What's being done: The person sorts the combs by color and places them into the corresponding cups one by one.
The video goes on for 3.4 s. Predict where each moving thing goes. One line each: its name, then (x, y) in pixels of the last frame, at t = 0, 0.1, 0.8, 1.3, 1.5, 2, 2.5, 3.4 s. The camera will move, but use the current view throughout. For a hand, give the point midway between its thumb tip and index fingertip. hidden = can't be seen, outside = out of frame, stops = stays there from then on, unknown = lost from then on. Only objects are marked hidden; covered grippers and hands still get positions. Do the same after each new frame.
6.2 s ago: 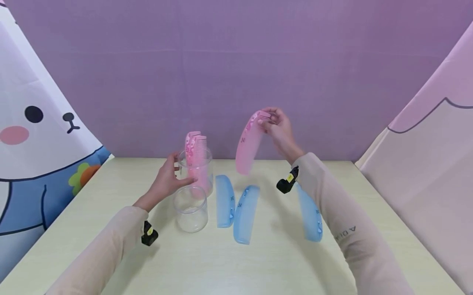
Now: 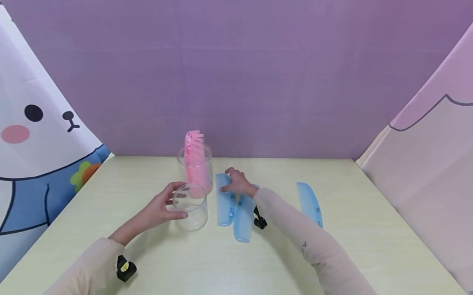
blue comb: (225, 200) (225, 200) (226, 201) (226, 200) (226, 200) (226, 196) (227, 181) (229, 145)

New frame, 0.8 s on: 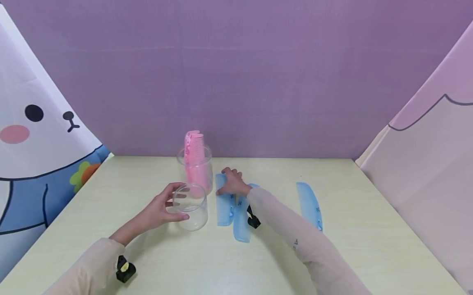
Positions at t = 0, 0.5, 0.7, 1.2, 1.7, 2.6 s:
blue comb: (225, 200) (225, 199) (225, 199) (225, 195) (227, 180) (229, 145)
right hand: (217, 181) (220, 179) (222, 177) (227, 169) (231, 154) (236, 120)

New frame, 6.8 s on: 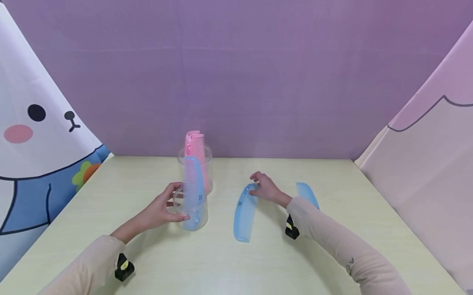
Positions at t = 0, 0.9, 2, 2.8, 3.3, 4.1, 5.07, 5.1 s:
blue comb: (245, 212) (245, 212) (245, 209) (246, 200) (244, 186) (232, 165) (197, 169) (196, 170)

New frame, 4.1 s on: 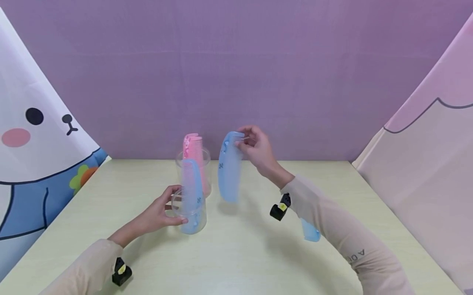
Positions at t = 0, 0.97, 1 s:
blue comb: (230, 166) (195, 170) (195, 171)
right hand: (236, 138) (209, 140) (209, 140)

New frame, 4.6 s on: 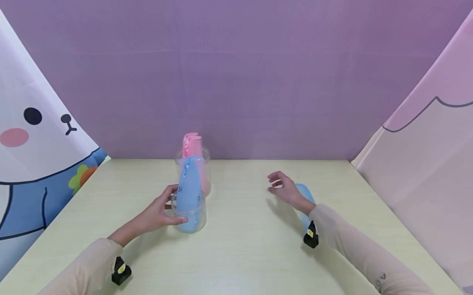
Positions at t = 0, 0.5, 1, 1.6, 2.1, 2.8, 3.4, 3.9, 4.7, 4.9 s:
blue comb: (307, 214) (307, 214) (307, 214) (307, 211) (306, 211) (303, 210) (296, 199) (282, 187) (257, 182) (251, 182)
right hand: (268, 183) (291, 183) (296, 188) (295, 189) (297, 187) (297, 181) (295, 170) (285, 158) (260, 152) (254, 154)

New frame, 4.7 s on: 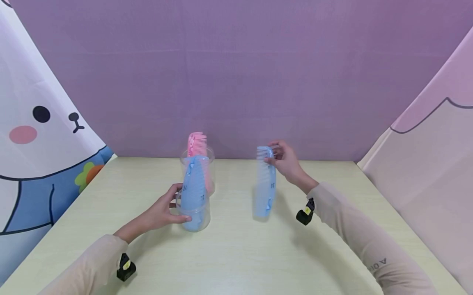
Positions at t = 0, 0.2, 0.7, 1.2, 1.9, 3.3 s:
blue comb: (266, 182) (260, 183) (248, 182) (238, 170) (222, 150) (196, 188)
right hand: (265, 152) (259, 154) (247, 153) (237, 142) (226, 122) (199, 158)

